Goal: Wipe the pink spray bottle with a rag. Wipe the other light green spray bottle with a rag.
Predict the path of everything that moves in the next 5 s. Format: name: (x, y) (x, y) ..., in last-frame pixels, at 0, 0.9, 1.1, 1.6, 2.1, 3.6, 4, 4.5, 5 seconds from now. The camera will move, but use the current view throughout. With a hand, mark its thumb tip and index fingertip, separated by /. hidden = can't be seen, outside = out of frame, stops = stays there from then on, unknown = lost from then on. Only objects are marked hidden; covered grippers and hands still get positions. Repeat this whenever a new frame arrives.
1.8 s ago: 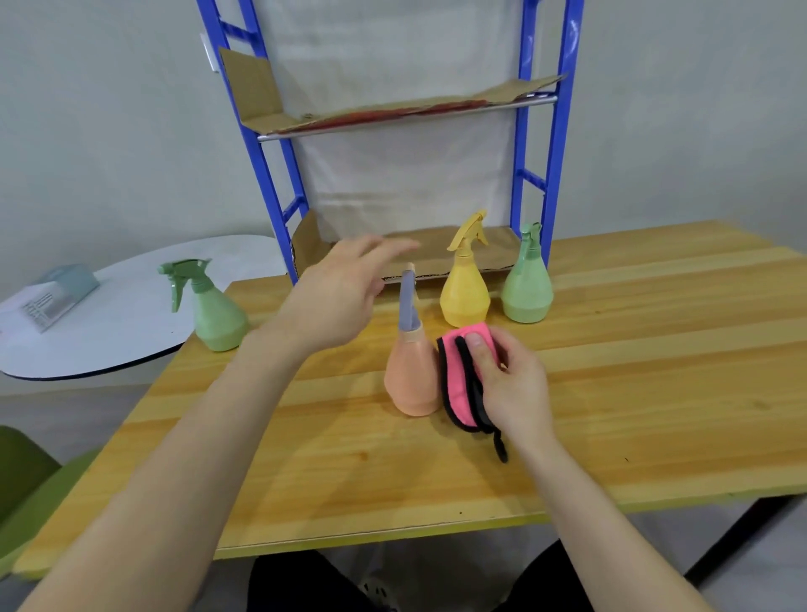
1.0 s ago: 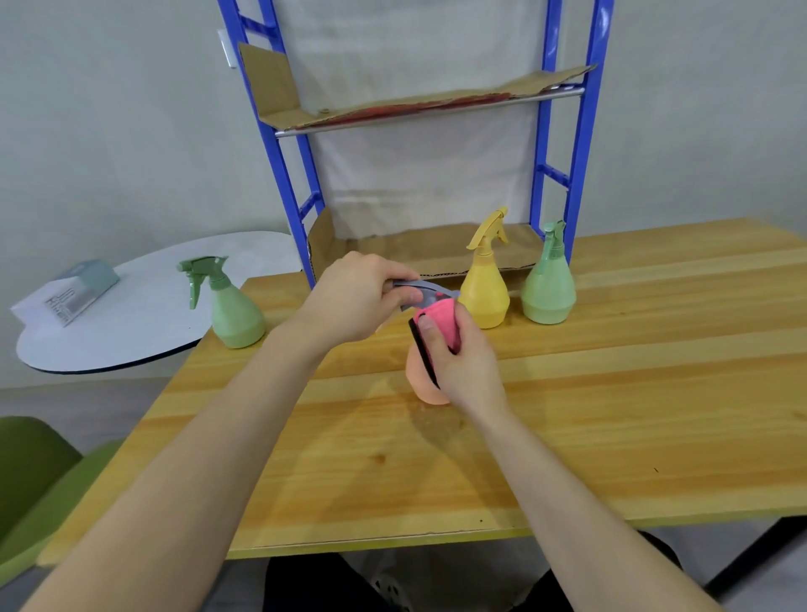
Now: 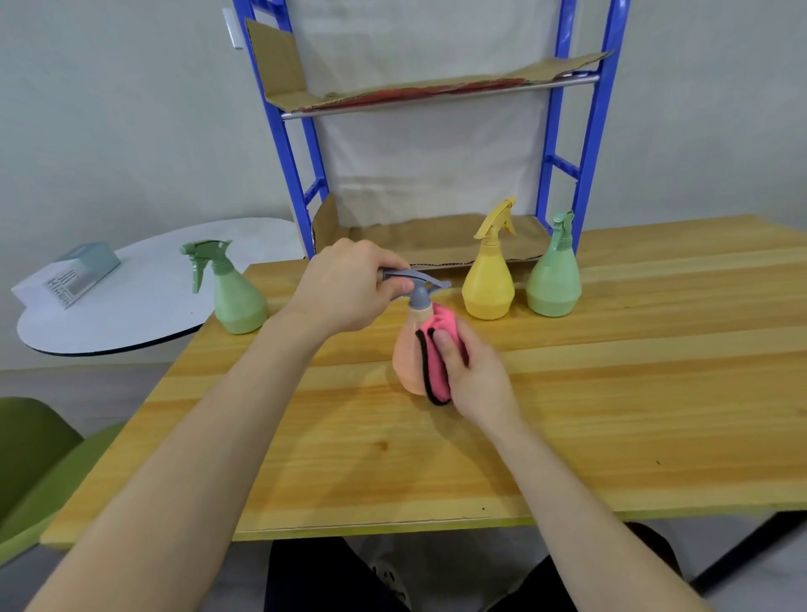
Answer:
pink spray bottle: (412, 344) (430, 276) stops
pink rag with black trim: (438, 353) (495, 357) (484, 354) (363, 358) (352, 348) (408, 339) (433, 343) (430, 334) (407, 348)
light green spray bottle: (236, 294) (236, 294) (236, 294) (230, 298) (269, 302) (391, 355) (397, 352) (399, 350) (373, 339)
left hand: (409, 277)/(410, 280) (426, 226)/(411, 224) (420, 217)/(398, 214) (227, 241)/(206, 230) (249, 253)/(239, 265) (346, 343)/(352, 338) (344, 336)/(351, 335) (345, 336)/(352, 338) (342, 324)/(343, 305)
right hand: (443, 330)/(430, 323) (466, 368)/(462, 343) (461, 348)/(454, 351) (337, 369)/(332, 339) (361, 334)/(349, 333) (414, 335)/(398, 329) (437, 332)/(427, 319) (436, 316)/(423, 323) (412, 333)/(400, 307)

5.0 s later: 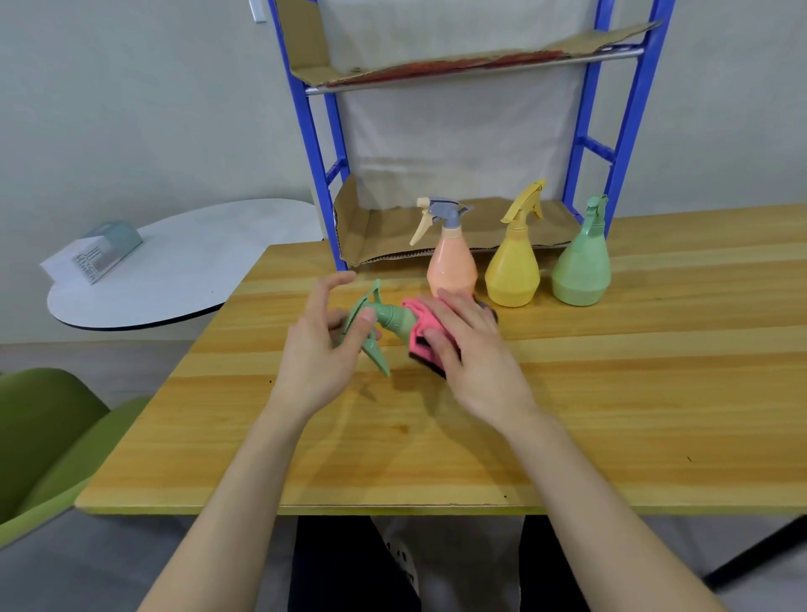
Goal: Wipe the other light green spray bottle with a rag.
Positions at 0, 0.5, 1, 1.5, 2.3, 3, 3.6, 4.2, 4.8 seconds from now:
pink rag with black trim: (429, 333) (425, 324) (397, 340) (422, 324) (412, 323) (418, 321) (424, 322) (427, 332) (439, 342)
light green spray bottle: (397, 323) (394, 327) (368, 323) (395, 337) (390, 344) (404, 361) (397, 351) (377, 344) (373, 351)
left hand: (365, 307)/(365, 287) (374, 334)/(363, 306) (364, 319)/(345, 335) (352, 331)/(358, 321) (340, 315)/(336, 287) (344, 344)/(333, 329) (349, 336)/(349, 324) (326, 321)/(329, 331) (317, 346)/(309, 336)
right hand: (435, 319)/(423, 291) (429, 322)/(424, 292) (393, 347)/(383, 322) (430, 311)/(414, 304) (419, 315)/(407, 306) (431, 321)/(427, 317) (432, 326)/(427, 318) (431, 332)/(421, 321) (438, 341)/(434, 322)

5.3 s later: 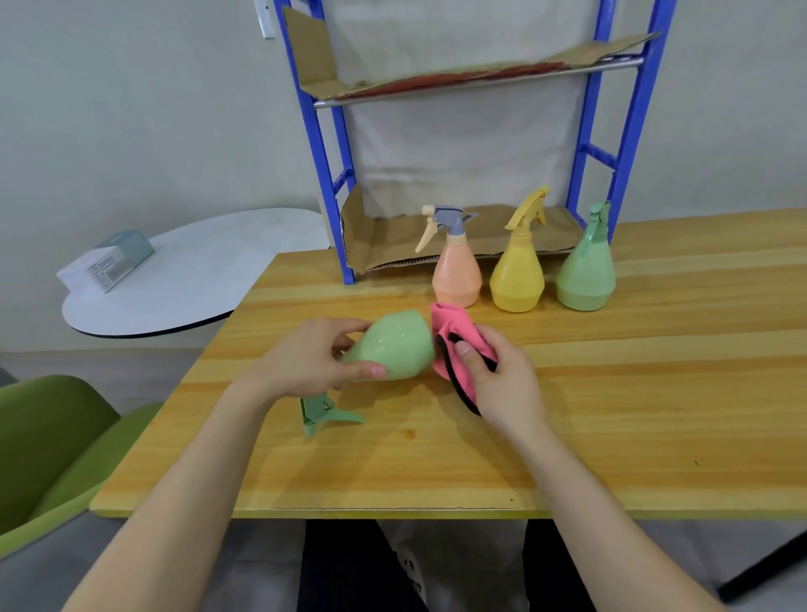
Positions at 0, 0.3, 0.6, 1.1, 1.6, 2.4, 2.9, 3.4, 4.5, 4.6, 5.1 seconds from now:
pink rag with black trim: (456, 347) (436, 308) (428, 291) (432, 292) (478, 324) (535, 327) (521, 315) (480, 344) (471, 384) (476, 386) (480, 394)
light green spray bottle: (385, 352) (379, 323) (381, 329) (388, 332) (404, 352) (451, 346) (441, 284) stops
left hand: (390, 373)/(383, 329) (386, 361)/(367, 290) (385, 366)/(359, 295) (402, 360)/(378, 292) (394, 373)/(387, 318) (459, 295)/(454, 253) (506, 297)/(497, 301) (425, 296)/(415, 306) (452, 350)/(476, 358) (460, 344)/(485, 351) (456, 358)/(481, 359)
right hand: (463, 341)/(457, 322) (443, 315)/(430, 279) (439, 299)/(420, 284) (443, 309)/(431, 277) (488, 320)/(494, 302) (547, 306)/(541, 303) (529, 293)/(540, 287) (531, 300)/(527, 307) (503, 372)/(498, 302) (501, 383)/(477, 301) (484, 348)/(506, 283)

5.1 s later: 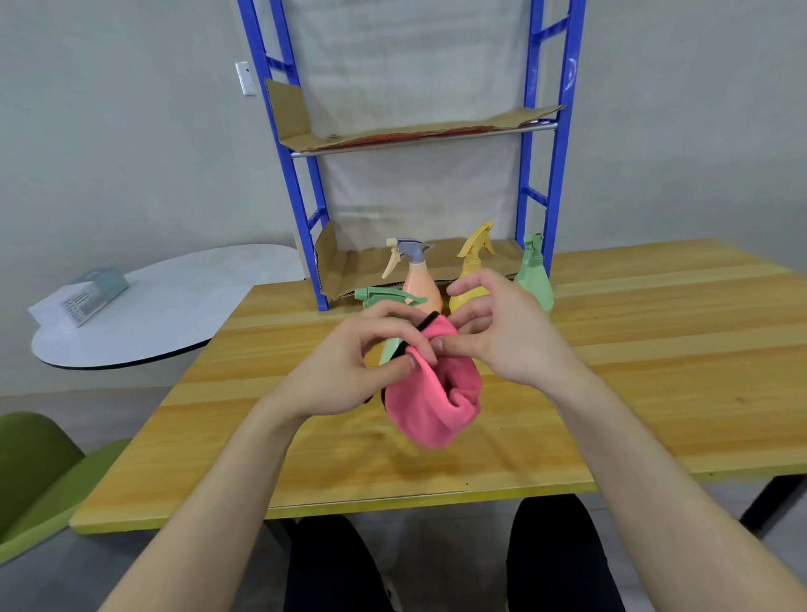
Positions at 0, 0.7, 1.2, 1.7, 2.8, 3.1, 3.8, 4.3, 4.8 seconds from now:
pink rag with black trim: (432, 389) (409, 373) (477, 301) (430, 310) (425, 318) (430, 309) (454, 332) (443, 311) (439, 384)
light green spray bottle: (390, 343) (390, 343) (404, 354) (408, 355) (392, 376) (399, 378) (400, 379) (397, 367) (385, 355)
left hand: (411, 360)/(430, 358) (396, 332)/(406, 315) (366, 321)/(372, 325) (394, 310)/(393, 330) (394, 314)/(405, 320) (399, 317)/(405, 334) (389, 319)/(400, 316) (378, 316)/(390, 312) (387, 330)/(375, 346)
right hand: (434, 351)/(451, 298) (413, 356)/(426, 316) (481, 280)/(493, 280) (418, 304)/(417, 286) (408, 311)/(415, 305) (429, 285)/(427, 308) (443, 314)/(439, 320) (425, 298)/(434, 307) (454, 396)/(452, 392)

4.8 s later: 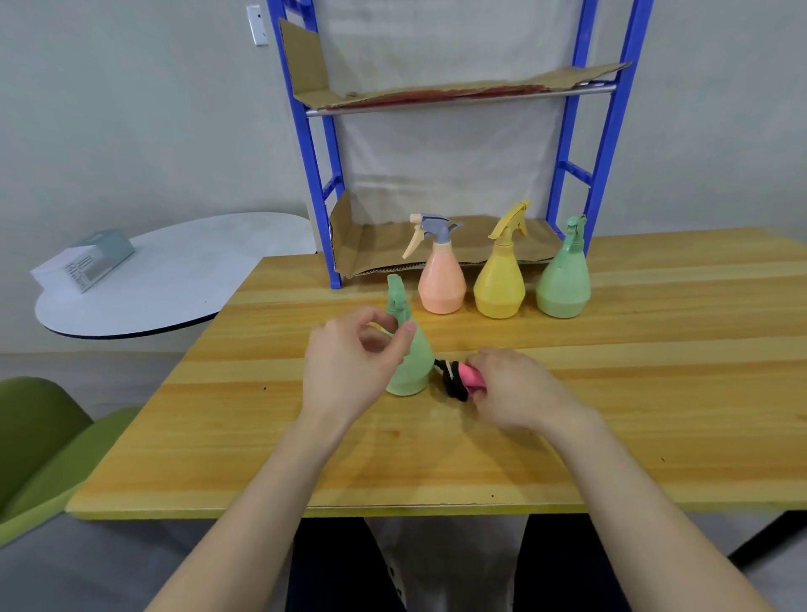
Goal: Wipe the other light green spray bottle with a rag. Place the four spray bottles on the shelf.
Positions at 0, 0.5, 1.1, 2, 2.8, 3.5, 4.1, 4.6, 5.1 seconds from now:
pink spray bottle: (441, 271) (441, 271) (441, 271) (441, 271) (441, 271) (441, 271) (441, 271) (420, 250) (446, 144)
pink rag with black trim: (463, 379) (489, 355) (433, 304) (454, 366) (397, 345) (315, 380) (340, 418) stops
light green spray bottle: (409, 350) (401, 345) (393, 346) (362, 284) (356, 273) (356, 273) (356, 273) (363, 272) (359, 202)
left hand: (411, 320)/(396, 337) (384, 291)/(404, 271) (388, 293)/(382, 289) (356, 233)/(341, 232) (388, 346)/(389, 343) (275, 338)/(293, 332) (292, 383)/(288, 350) (388, 295)/(342, 262) (383, 239)/(348, 197)
right hand: (479, 392)/(476, 388) (493, 339)/(485, 333) (420, 293)/(425, 286) (437, 381)/(435, 374) (391, 351)/(387, 326) (303, 364)/(313, 313) (394, 385)/(421, 371) (413, 301)/(456, 270) (425, 206)/(471, 177)

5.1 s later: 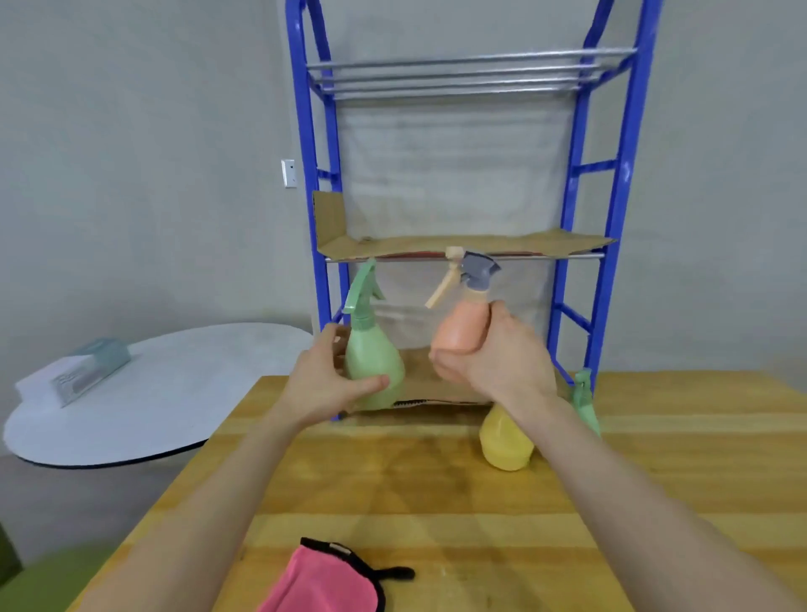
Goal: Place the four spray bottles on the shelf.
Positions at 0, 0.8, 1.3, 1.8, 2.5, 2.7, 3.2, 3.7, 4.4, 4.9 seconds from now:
pink spray bottle: (464, 322) (502, 201) (506, 202) (506, 202) (506, 202) (506, 202) (506, 202) (506, 202) (504, 202) (500, 205)
light green spray bottle: (371, 348) (431, 205) stops
yellow spray bottle: (506, 439) (506, 439) (506, 439) (506, 439) (465, 356) (431, 335) (426, 348) stops
light green spray bottle: (584, 406) (584, 406) (584, 406) (584, 406) (541, 366) (505, 347) (494, 347) (497, 354) stops
left hand: (392, 383)/(359, 338) (443, 218)/(420, 199) (418, 217)/(403, 188) (487, 445)/(456, 406) (491, 384)/(449, 353) (456, 357)/(416, 334) (447, 370)/(409, 343) (419, 375)/(403, 353) (426, 215)/(409, 199) (466, 220)/(416, 215)
right hand: (436, 355)/(480, 329) (477, 228)/(513, 208) (531, 231)/(562, 217) (590, 488)/(617, 455) (515, 403)/(560, 372) (482, 376)/(525, 354) (471, 379)/(517, 360) (521, 387)/(541, 370) (488, 215)/(520, 196) (480, 226)/(515, 211)

